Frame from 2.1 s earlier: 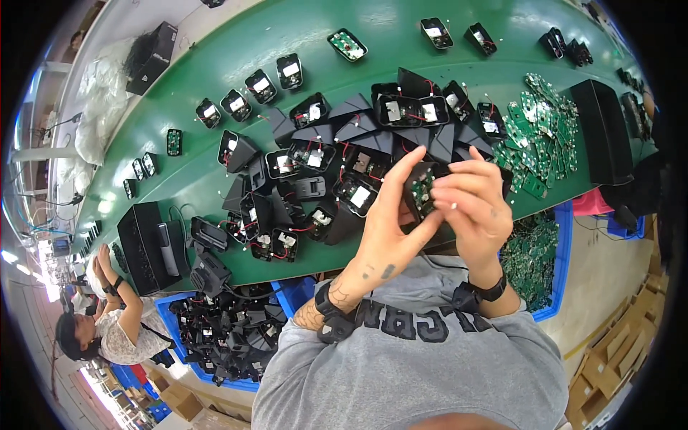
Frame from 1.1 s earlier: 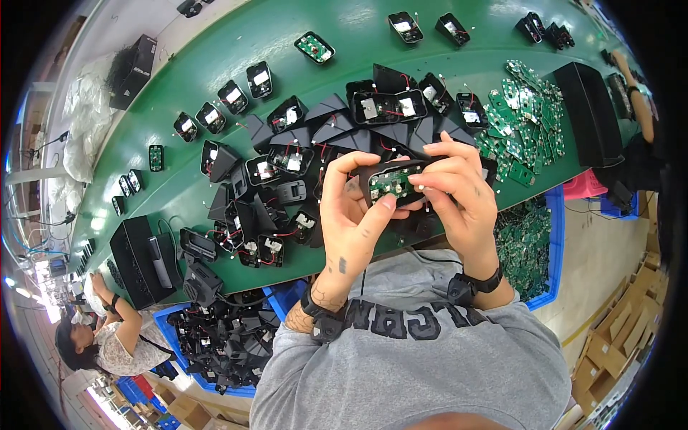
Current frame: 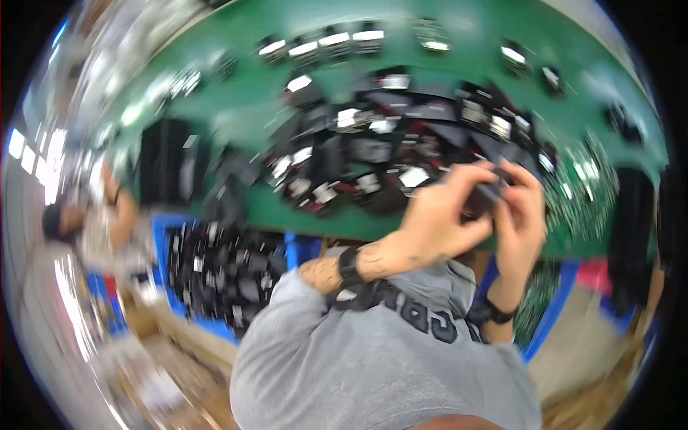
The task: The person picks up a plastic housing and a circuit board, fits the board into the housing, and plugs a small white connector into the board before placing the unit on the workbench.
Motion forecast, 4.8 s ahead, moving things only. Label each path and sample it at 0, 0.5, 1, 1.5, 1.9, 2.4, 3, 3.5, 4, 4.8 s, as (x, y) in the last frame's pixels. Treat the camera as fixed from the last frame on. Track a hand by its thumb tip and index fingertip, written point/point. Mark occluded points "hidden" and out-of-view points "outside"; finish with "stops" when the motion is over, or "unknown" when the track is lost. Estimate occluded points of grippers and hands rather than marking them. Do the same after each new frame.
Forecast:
black plastic housing with green circuit board: (486, 193) (467, 210) (468, 196) (484, 167) (477, 165) (493, 89) (424, 30) stops
black plastic housing: (271, 49) (271, 49) (271, 49) (271, 49) (271, 49) (271, 49) (271, 49) (271, 49) (238, 54) (470, 185)
left hand: (492, 215)/(492, 174) (470, 206)/(472, 190) (489, 210)/(480, 178) (504, 184)/(489, 150) (508, 172)/(491, 137) (497, 89)/(488, 63) outside (247, 60)/(246, 64) (234, 69)/(235, 50) (465, 185)/(479, 155)
right hand: (502, 199)/(506, 199) (499, 211)/(495, 197) (510, 187)/(508, 180) (525, 159)/(524, 144) (520, 180)/(515, 152) (498, 217)/(504, 194) (581, 191)/(583, 183) (581, 173)/(584, 170) (575, 186)/(582, 174) (588, 196)/(593, 181)

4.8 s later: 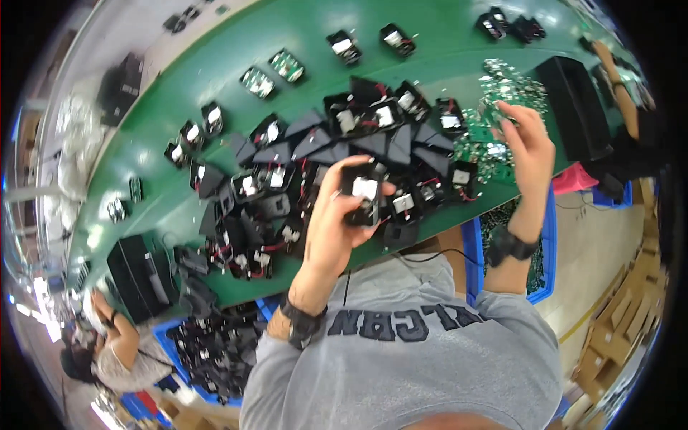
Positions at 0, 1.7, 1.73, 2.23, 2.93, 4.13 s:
black plastic housing: (362, 193) (406, 205) (404, 207) (410, 202) (422, 208) (420, 191)
green circuit board: (497, 121) (409, 206) (407, 207) (397, 203) (409, 214) (407, 192)
left hand: (358, 197)/(364, 158) (423, 236)/(402, 160) (423, 236)/(403, 160) (409, 222)/(375, 152) (401, 223)/(382, 155) (409, 203)/(403, 170)
right hand: (504, 123)/(502, 105) (416, 201)/(413, 176) (417, 198)/(414, 174) (401, 213)/(387, 172) (412, 224)/(410, 168) (406, 202)/(404, 163)

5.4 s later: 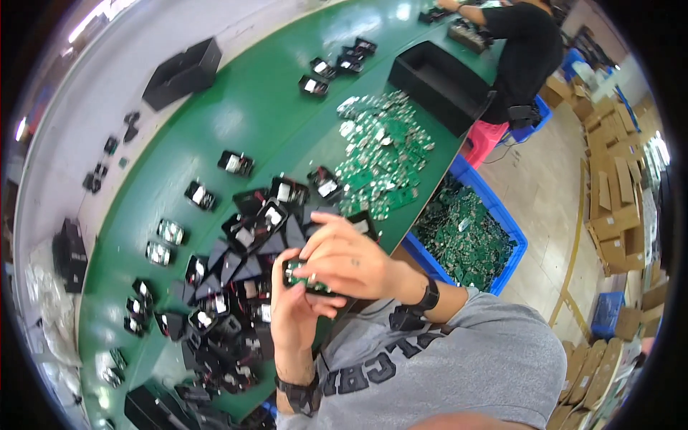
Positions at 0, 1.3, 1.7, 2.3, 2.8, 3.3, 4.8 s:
black plastic housing: (307, 276) (314, 275) (311, 275) (316, 288) (296, 257) (241, 148) (213, 193)
green circuit board: (306, 277) (318, 277) (317, 282) (315, 290) (300, 252) (244, 147) (212, 191)
black plastic housing: (133, 325) (133, 325) (133, 325) (133, 325) (133, 325) (133, 325) (116, 341)
left hand: (306, 283)/(293, 251) (321, 287)/(300, 260) (324, 282)/(298, 258) (307, 287)/(318, 275) (306, 262)/(295, 238) (248, 145)/(246, 138) (133, 334)/(124, 317)
right hand: (321, 279)/(304, 274) (338, 279)/(335, 274) (337, 270)/(331, 262) (342, 294)/(334, 289) (328, 271)/(316, 253) (377, 174)/(369, 160) (407, 177)/(401, 160)

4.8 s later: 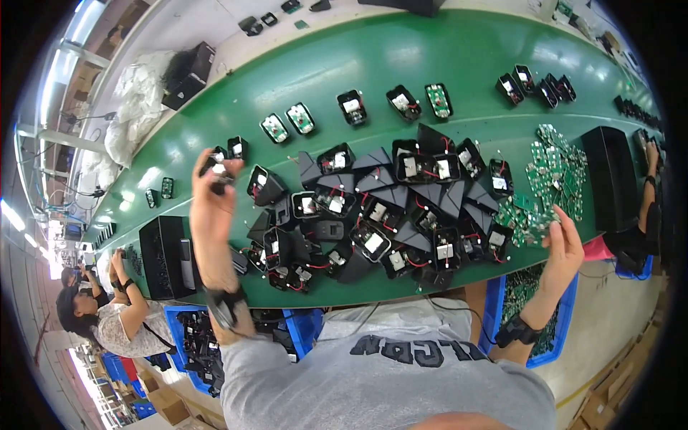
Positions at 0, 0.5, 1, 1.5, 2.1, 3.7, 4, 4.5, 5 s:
black plastic housing: (218, 174) (425, 240) (430, 246) (431, 248) (429, 245) (430, 238) (447, 244) (438, 247) (437, 249)
green circuit board: (545, 220) (476, 237) (461, 245) (464, 244) (448, 254) (427, 238) (445, 245) (440, 253) (441, 254)
left hand: (213, 177)/(213, 156) (424, 256)/(428, 196) (430, 262)/(434, 201) (429, 265)/(435, 203) (429, 264)/(431, 199) (446, 261)/(433, 202) (448, 259)/(440, 215) (439, 258)/(429, 228) (435, 264)/(428, 233)
right hand: (554, 223)/(557, 207) (479, 222)/(474, 210) (471, 227)/(468, 214) (472, 225)/(465, 215) (457, 241)/(459, 225) (450, 250)/(456, 229) (466, 244)/(461, 235) (453, 265)/(460, 263) (452, 267)/(455, 266)

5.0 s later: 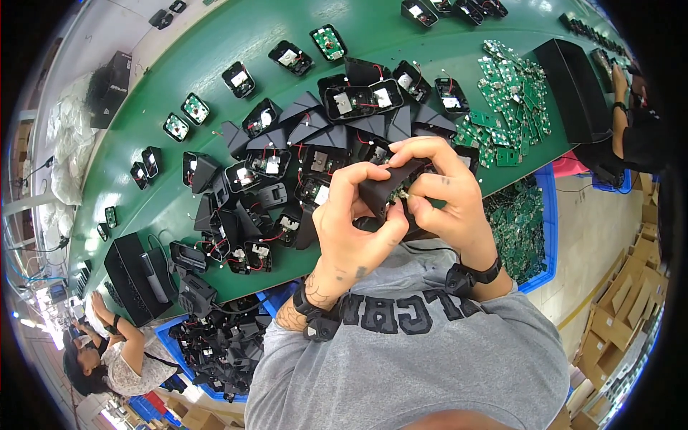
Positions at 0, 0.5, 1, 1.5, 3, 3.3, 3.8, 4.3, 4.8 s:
black plastic housing: (391, 187) (391, 190) (386, 185) (384, 169) (374, 163) (317, 65) (311, 55) (294, 53) (294, 53)
green circuit board: (399, 192) (400, 194) hidden hidden (373, 163) (325, 61) (311, 57) (295, 52) (295, 52)
left hand: (394, 205)/(376, 171) (397, 207)/(379, 174) (401, 203)/(382, 172) (401, 192)/(379, 160) (373, 172)/(362, 135) (319, 78)/(308, 43) (331, 23)/(330, 8) (403, 179)/(418, 150) (393, 219)/(409, 194)
right hand: (415, 204)/(419, 203) (418, 205)/(420, 205) (412, 197)/(417, 195) (413, 181)/(410, 174) (397, 193)/(391, 176) (463, 178)/(409, 170) (485, 157)/(462, 174) (439, 166)/(425, 181) (429, 196)/(424, 209)

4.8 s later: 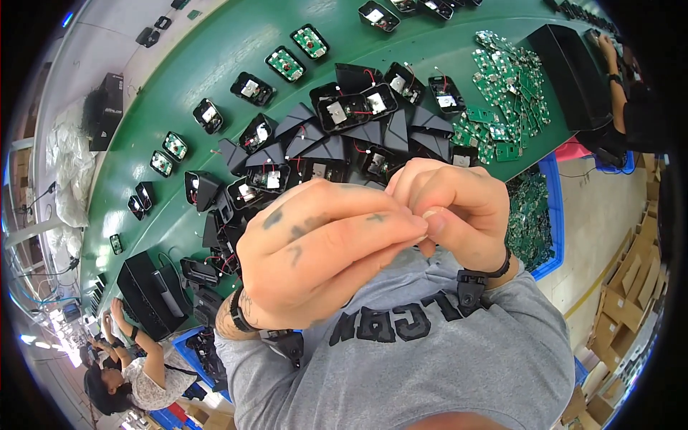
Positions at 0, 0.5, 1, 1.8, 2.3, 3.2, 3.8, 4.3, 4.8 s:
left hand: (390, 239)/(403, 220) (402, 260)/(421, 247) (409, 267)/(414, 246) (403, 258)/(400, 243) (407, 257)/(406, 242) (394, 243)/(395, 226) (355, 231)/(335, 218) (268, 221)/(234, 198) (291, 219)/(274, 182)
right hand: (423, 218)/(421, 228) (427, 244)/(437, 249) (423, 256)/(421, 261) (413, 260)/(418, 258) (414, 251)/(423, 256) (405, 240)/(409, 248) (355, 217)/(352, 223) (246, 193)/(261, 195) (281, 170)/(281, 171)

